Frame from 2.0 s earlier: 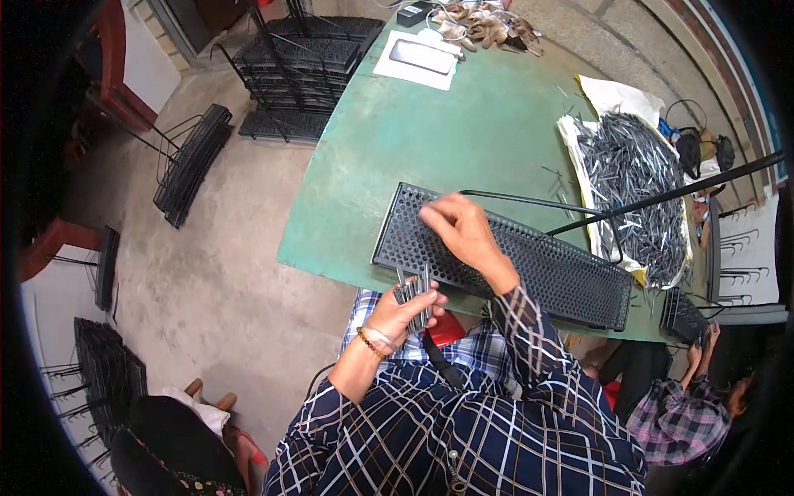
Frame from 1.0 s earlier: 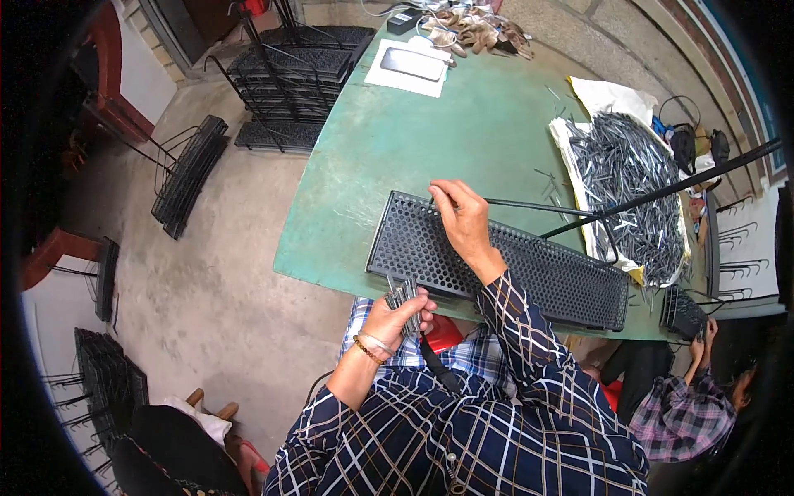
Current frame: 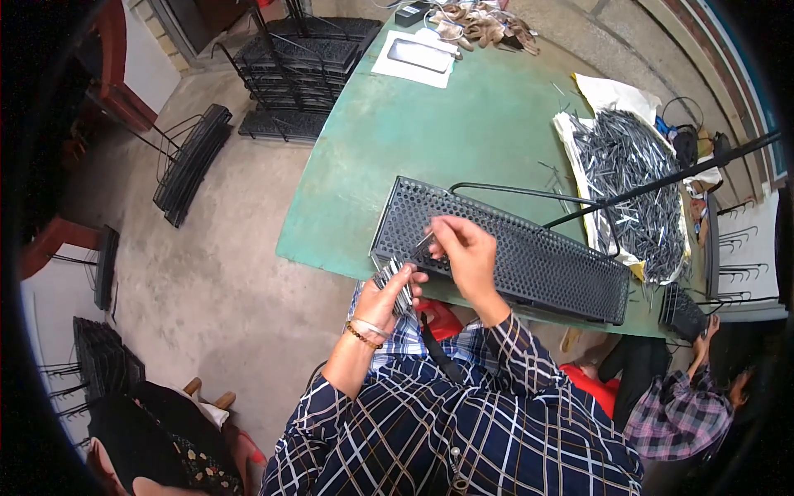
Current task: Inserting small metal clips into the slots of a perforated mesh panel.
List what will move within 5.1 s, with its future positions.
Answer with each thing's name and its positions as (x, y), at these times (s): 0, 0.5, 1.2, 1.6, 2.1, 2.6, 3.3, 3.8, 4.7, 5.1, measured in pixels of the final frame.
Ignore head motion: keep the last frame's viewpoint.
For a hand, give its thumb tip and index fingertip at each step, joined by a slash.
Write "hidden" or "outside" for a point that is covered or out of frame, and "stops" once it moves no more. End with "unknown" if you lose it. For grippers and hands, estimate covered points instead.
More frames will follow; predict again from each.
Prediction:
bundle of small metal clips: (395, 283) (407, 306) (409, 292) (398, 288) (398, 290) (398, 277) (408, 289) (407, 279) (415, 290) (415, 295)
small metal clip: hidden (423, 302) (430, 286) hidden hidden hidden hidden hidden hidden hidden
small metal clip: hidden hidden hidden hidden hidden hidden hidden (423, 257) (453, 196) hidden
left hand: (406, 268)/(414, 269) (421, 293)/(427, 292) (424, 292)/(428, 290) (413, 276)/(416, 280) (415, 287)/(416, 279) (417, 270)/(420, 265) (424, 289)/(425, 282) (426, 278)/(426, 269) (435, 285)/(435, 283) (433, 291)/(436, 287)
right hand: (438, 227)/(433, 224) (434, 323)/(438, 310) (439, 272)/(434, 273) (457, 198)/(457, 194) (433, 191)/(434, 186) (425, 247)/(420, 246) (438, 195)/(440, 190) (426, 255)/(422, 255) (460, 195)/(461, 188) (455, 196)/(458, 190)

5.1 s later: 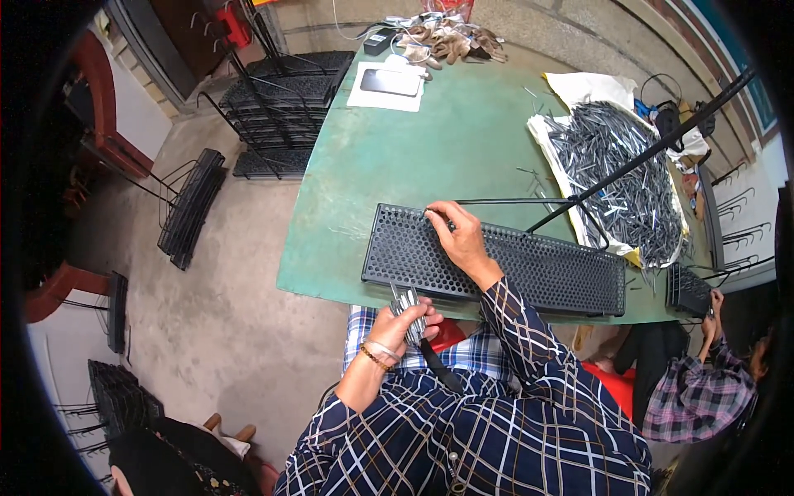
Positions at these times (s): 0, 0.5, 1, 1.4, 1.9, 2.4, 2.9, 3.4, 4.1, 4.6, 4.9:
small metal clip: hidden hidden hidden hidden (432, 290) (449, 239) (436, 212) hidden hidden hidden hidden
right hand: (433, 215)/(435, 209) (429, 216)/(432, 209) (432, 223)/(435, 215) (424, 283)/(420, 284) (434, 277)/(430, 277) (458, 229)/(457, 220) (446, 213)/(446, 204) (442, 216)/(442, 208) (444, 216)/(446, 211) (444, 220)/(447, 215) (427, 288)/(426, 285)

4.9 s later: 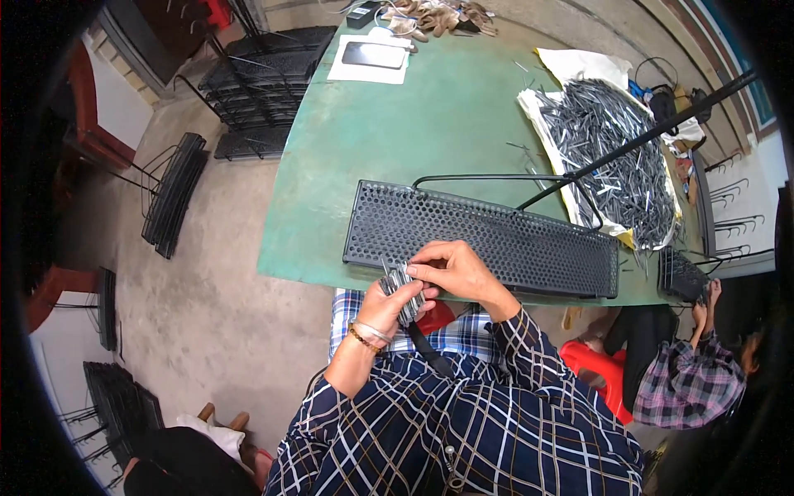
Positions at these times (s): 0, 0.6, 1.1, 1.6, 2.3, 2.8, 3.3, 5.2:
bundle of small metal clips: (402, 290) (412, 291) (415, 291) (408, 287) (418, 292) (420, 291) (413, 289) (414, 296)
small metal clip: hidden hidden hidden (420, 265) (446, 196) hidden hidden hidden
left hand: (418, 283)/(423, 275) (428, 287)/(434, 279) (429, 287)/(432, 279) (426, 280)/(428, 271) (434, 285)/(437, 280) (435, 286)/(437, 280) (432, 278)/(436, 275) (427, 287)/(433, 282)
right hand: (413, 270)/(412, 267) (453, 193)/(455, 183) (437, 200)/(439, 190) (426, 262)/(422, 261) (457, 188)/(457, 183) (445, 197)/(449, 192) (448, 236)/(445, 234) (461, 195)/(464, 188)

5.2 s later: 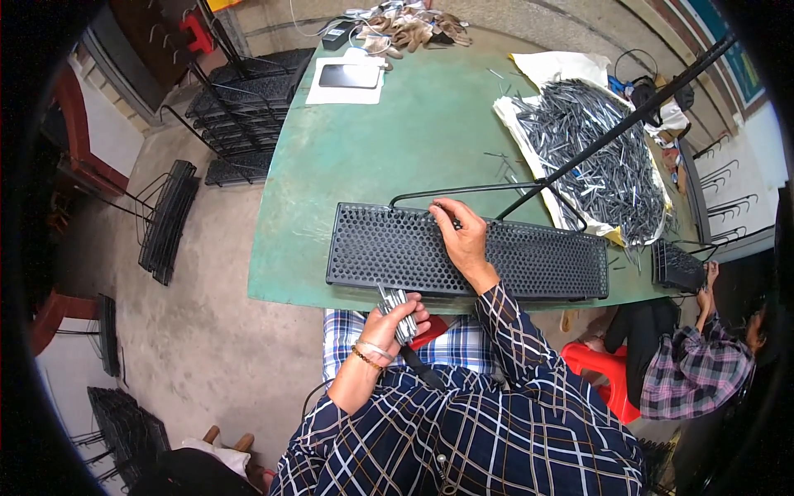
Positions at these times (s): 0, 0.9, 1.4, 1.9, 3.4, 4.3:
left hand: (411, 302)/(416, 298) (409, 303)/(415, 298) (412, 303)/(417, 298) (413, 303)/(418, 299) (420, 309)/(424, 301) (426, 311)/(432, 304)
right hand: (437, 211)/(439, 203) (431, 215)/(434, 204) (429, 216)/(430, 204) (431, 214)/(431, 205) (418, 296)/(415, 292) (435, 216)/(439, 209)

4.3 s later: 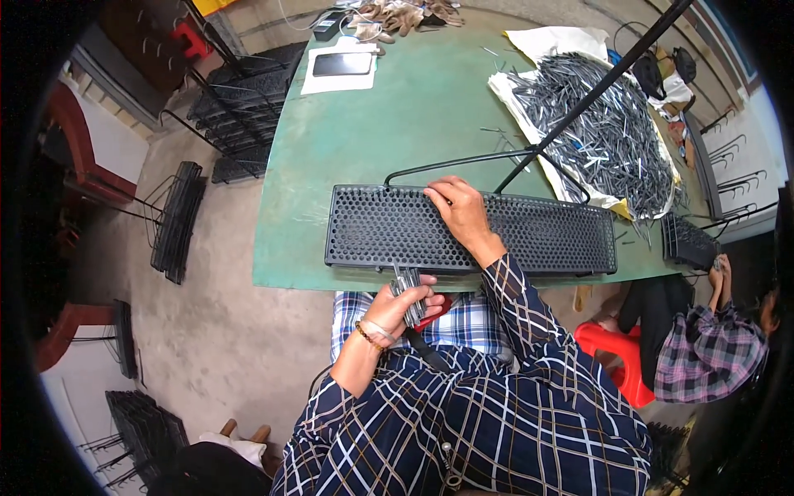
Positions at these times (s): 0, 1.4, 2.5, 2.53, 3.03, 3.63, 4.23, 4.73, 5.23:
black perforated mesh panel with rod frame: (494, 229) (494, 229) (494, 229) (494, 229) (494, 229) (429, 232) (459, 229) (483, 249) (472, 251)
bundle of small metal clips: (408, 294) (417, 295) (389, 291) (385, 291) (310, 275) (331, 244) (339, 241) (305, 255) (299, 262)
left hand: (425, 289)/(432, 282) (433, 291)/(439, 289) (408, 284)/(415, 280) (402, 282)/(409, 277) (319, 262)/(324, 258) (340, 247)/(342, 244) (346, 241)/(348, 239) (316, 257)/(315, 265) (311, 264)/(312, 270)
right hand: (431, 192)/(434, 185) (448, 184)/(449, 180) (399, 209)/(396, 208) (392, 201)/(391, 199) (345, 185)/(348, 179) (347, 193)/(351, 189) (568, 215)/(570, 208) (623, 245)/(607, 241) (612, 255)/(606, 247)

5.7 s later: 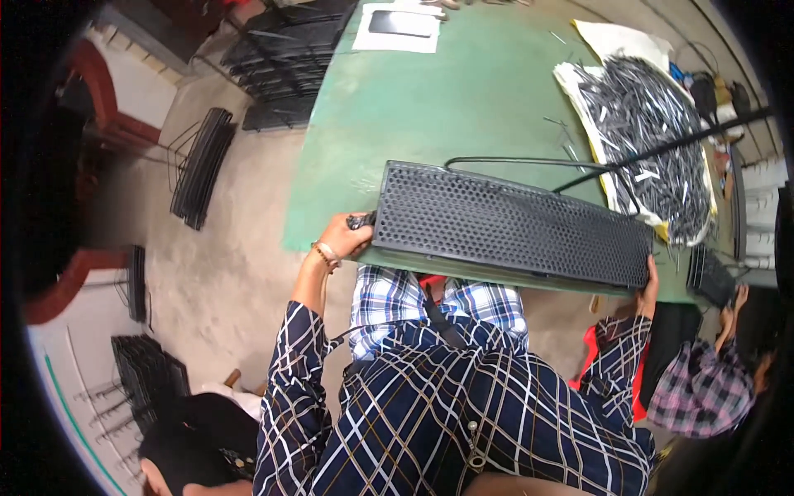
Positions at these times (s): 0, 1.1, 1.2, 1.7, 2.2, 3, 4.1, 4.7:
black perforated mesh panel with rod frame: (519, 228) (496, 229) (510, 235) (496, 223) stops
bundle of small metal clips: (360, 222) (354, 237) (346, 233) (406, 267) (418, 276) (413, 275) (401, 267) (406, 274)
small metal clip: hidden hidden hidden (421, 239) (433, 259) hidden hidden hidden
small metal clip: hidden hidden hidden hidden hidden (422, 254) (416, 232) hidden
left hand: (371, 231)/(371, 235) (362, 244)/(372, 224) (361, 241)/(370, 226) (424, 254)/(435, 251) (434, 267)/(444, 269) (427, 265)/(436, 266) (417, 259)/(423, 254) (420, 266)/(424, 257)
right hand: (651, 259)/(643, 251) (648, 254)/(636, 250) (649, 258)/(638, 253) (506, 230)/(500, 220) (434, 245)/(431, 250) (397, 164)/(400, 157) (410, 204)/(415, 212) (394, 162)/(395, 157)

